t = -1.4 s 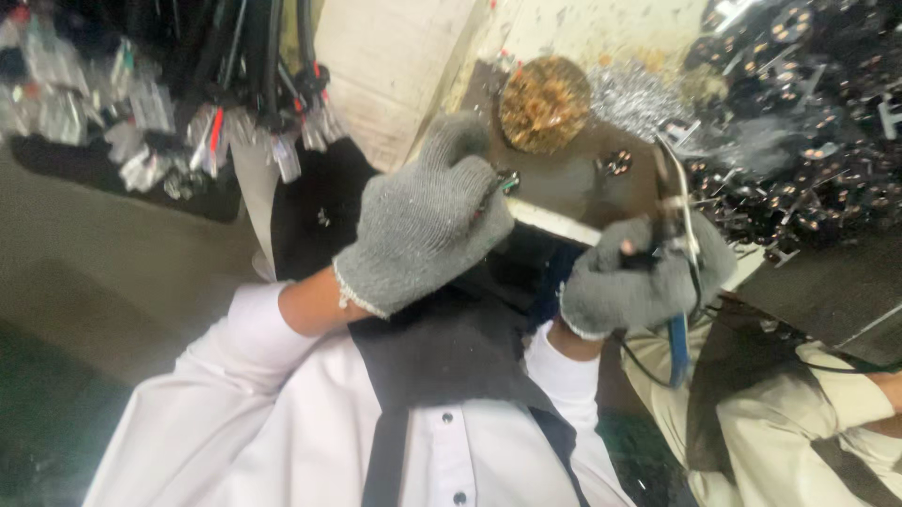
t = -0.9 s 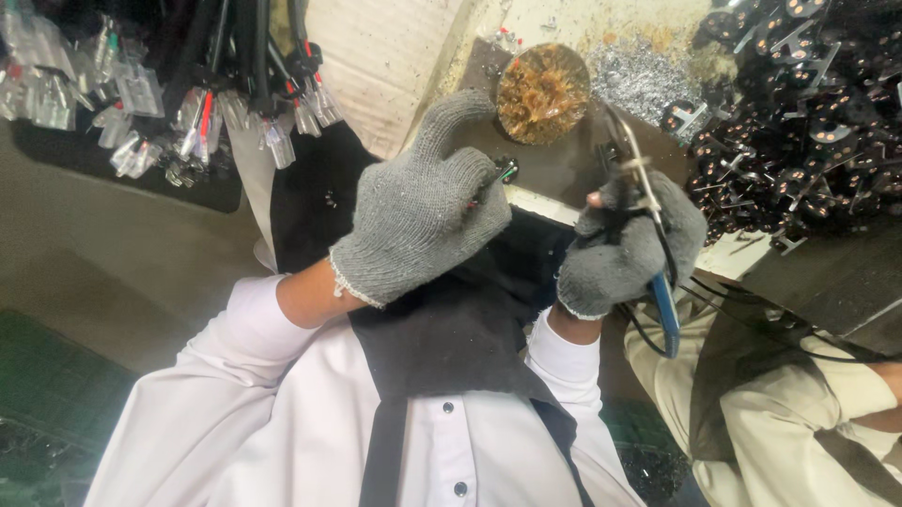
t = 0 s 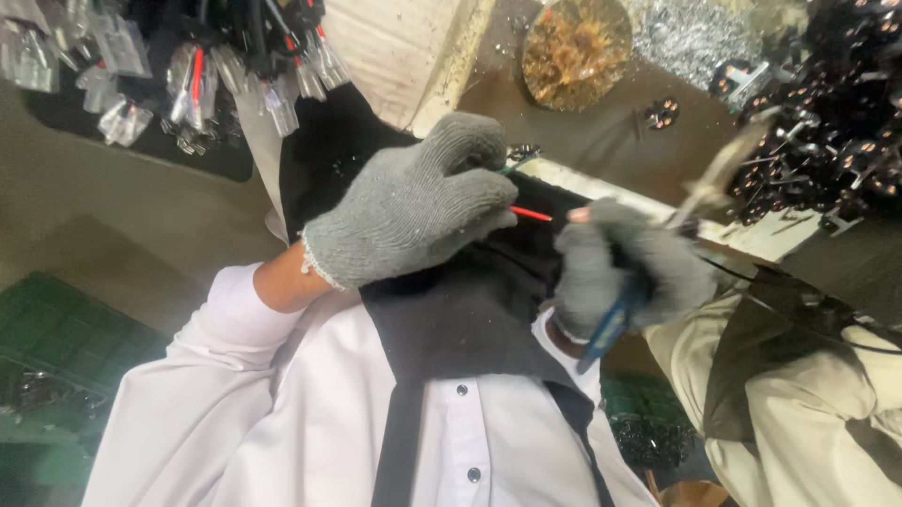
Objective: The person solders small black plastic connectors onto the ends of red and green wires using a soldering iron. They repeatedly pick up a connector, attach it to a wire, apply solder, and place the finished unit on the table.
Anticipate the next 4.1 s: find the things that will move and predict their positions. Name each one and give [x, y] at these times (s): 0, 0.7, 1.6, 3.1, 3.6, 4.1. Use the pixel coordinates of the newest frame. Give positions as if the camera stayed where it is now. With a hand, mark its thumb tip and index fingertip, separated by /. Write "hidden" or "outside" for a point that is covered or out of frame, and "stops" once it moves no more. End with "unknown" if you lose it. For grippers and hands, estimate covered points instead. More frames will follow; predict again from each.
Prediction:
blue-handled soldering iron: [665, 242] [644, 247] [577, 201] [603, 257] [574, 257] [577, 260]
red and green wires with black connector: [513, 180] [540, 181] [541, 150] [525, 153] stops
left hand: [507, 220]/[506, 192] [529, 197]/[523, 177] [516, 163]/[517, 151] [519, 183]/[513, 158] [525, 170]/[513, 154] [523, 175]/[504, 162]
right hand: [567, 226]/[603, 219] [580, 210]/[665, 220] [537, 175]/[553, 162] [577, 236]/[589, 217] [562, 224]/[565, 216] [573, 233]/[576, 214]

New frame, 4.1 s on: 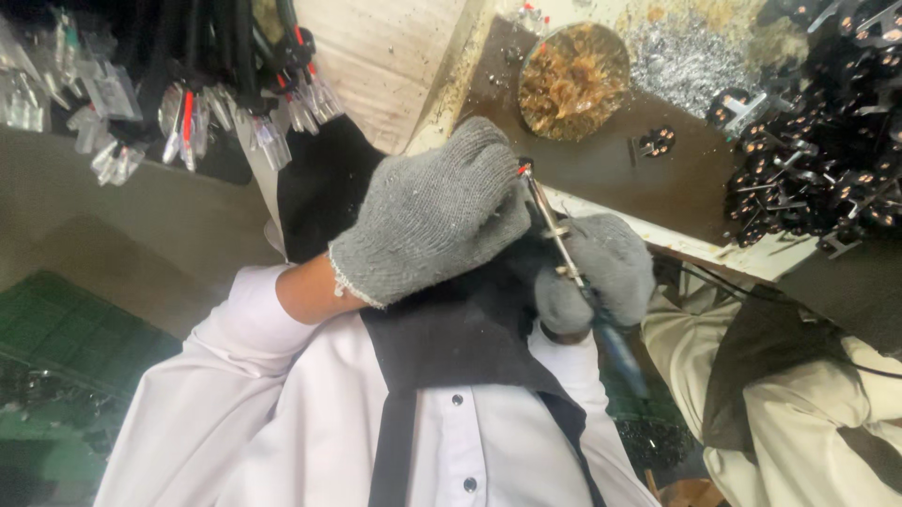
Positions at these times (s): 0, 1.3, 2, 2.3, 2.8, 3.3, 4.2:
blue-handled soldering iron: [574, 276] [589, 269] [585, 269] [607, 255] [706, 245] [636, 212] [743, 197]
red and green wires with black connector: [523, 169] [527, 169] [523, 169] [526, 165] [532, 160] [498, 121] [499, 131]
small black plastic connector: [657, 141] [657, 141] [657, 141] [657, 141] [657, 141] [570, 150] [575, 148]
left hand: [519, 191]/[501, 179] [524, 202]/[509, 178] [523, 197]/[508, 179] [522, 192]/[505, 179] [525, 179]/[512, 168] [489, 131]/[476, 124] [492, 152]/[478, 145]
right hand: [570, 250]/[573, 228] [566, 239]/[577, 226] [569, 254]/[578, 222] [610, 253]/[609, 211] [699, 235]/[703, 211] [560, 180]/[640, 161] [686, 162]/[741, 156]

